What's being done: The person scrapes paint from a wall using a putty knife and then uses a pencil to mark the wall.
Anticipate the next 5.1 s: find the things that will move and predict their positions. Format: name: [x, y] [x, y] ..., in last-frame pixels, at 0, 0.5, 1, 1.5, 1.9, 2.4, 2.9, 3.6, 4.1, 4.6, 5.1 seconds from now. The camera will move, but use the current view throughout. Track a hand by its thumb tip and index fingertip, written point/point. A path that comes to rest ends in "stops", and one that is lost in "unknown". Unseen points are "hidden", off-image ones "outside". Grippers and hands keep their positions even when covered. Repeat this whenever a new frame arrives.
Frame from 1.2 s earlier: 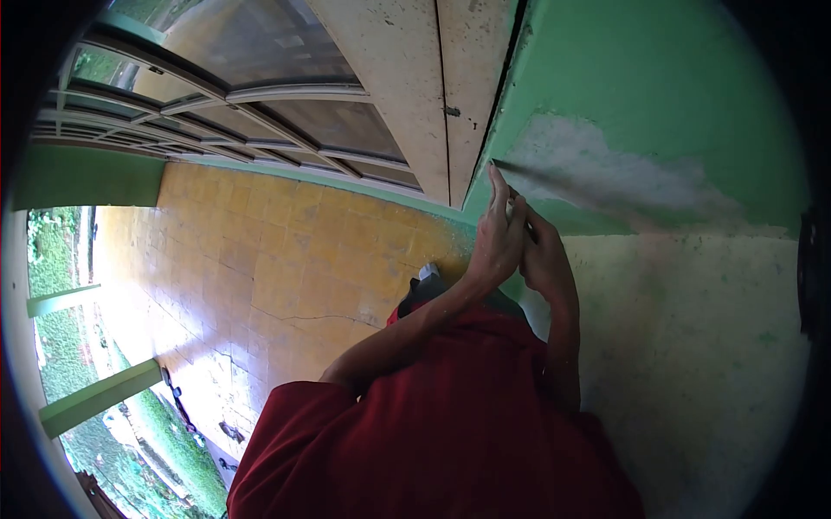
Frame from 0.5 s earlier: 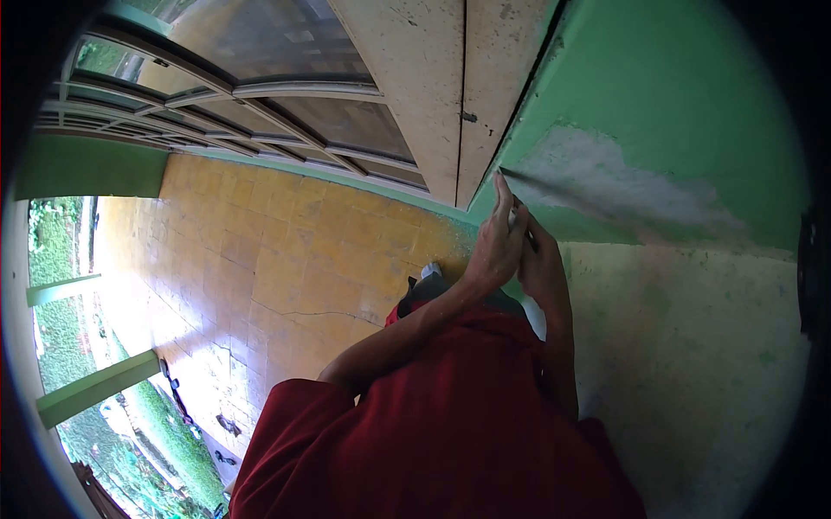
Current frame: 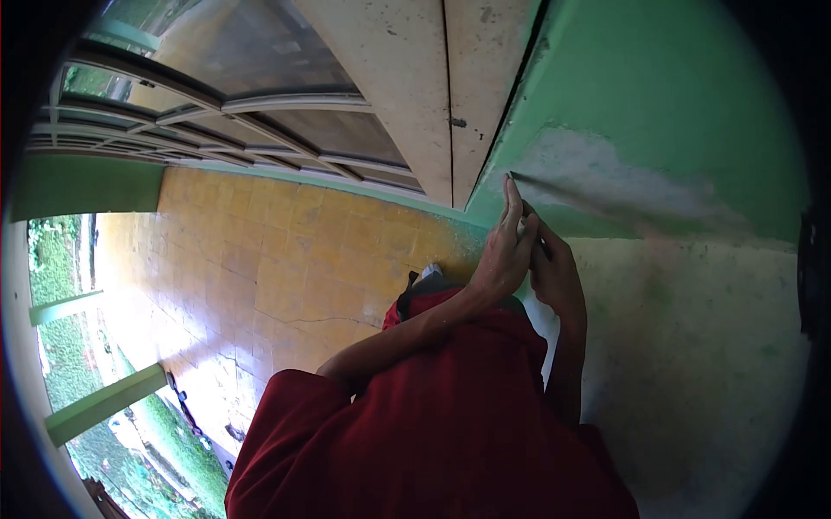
left hand: [533, 217]/[505, 177] [524, 209]/[494, 175] [526, 218]/[497, 180] [534, 211]/[503, 172] [533, 209]/[503, 174] [539, 205]/[508, 169] [537, 215]/[504, 177] [524, 200]/[499, 167] [524, 210]/[505, 177] [543, 215]/[518, 176] [539, 219]/[508, 182]

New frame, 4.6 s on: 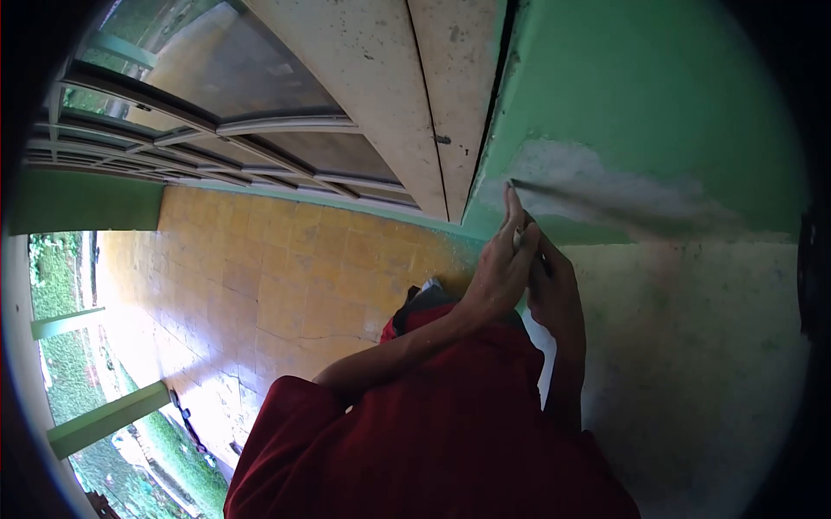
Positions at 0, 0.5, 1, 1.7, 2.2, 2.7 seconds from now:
metal putty knife: [522, 224] [518, 221] [506, 215] [512, 218] stops
left hand: [532, 224]/[506, 187] [528, 229]/[497, 194] [524, 221]/[493, 192] [523, 224]/[490, 188] [520, 222]/[485, 183] [530, 221]/[492, 181]
right hand: [530, 246]/[530, 215] [521, 250]/[512, 232] [516, 241]/[506, 218] [522, 241]/[510, 212] [512, 244]/[503, 216] [521, 246]/[510, 219]

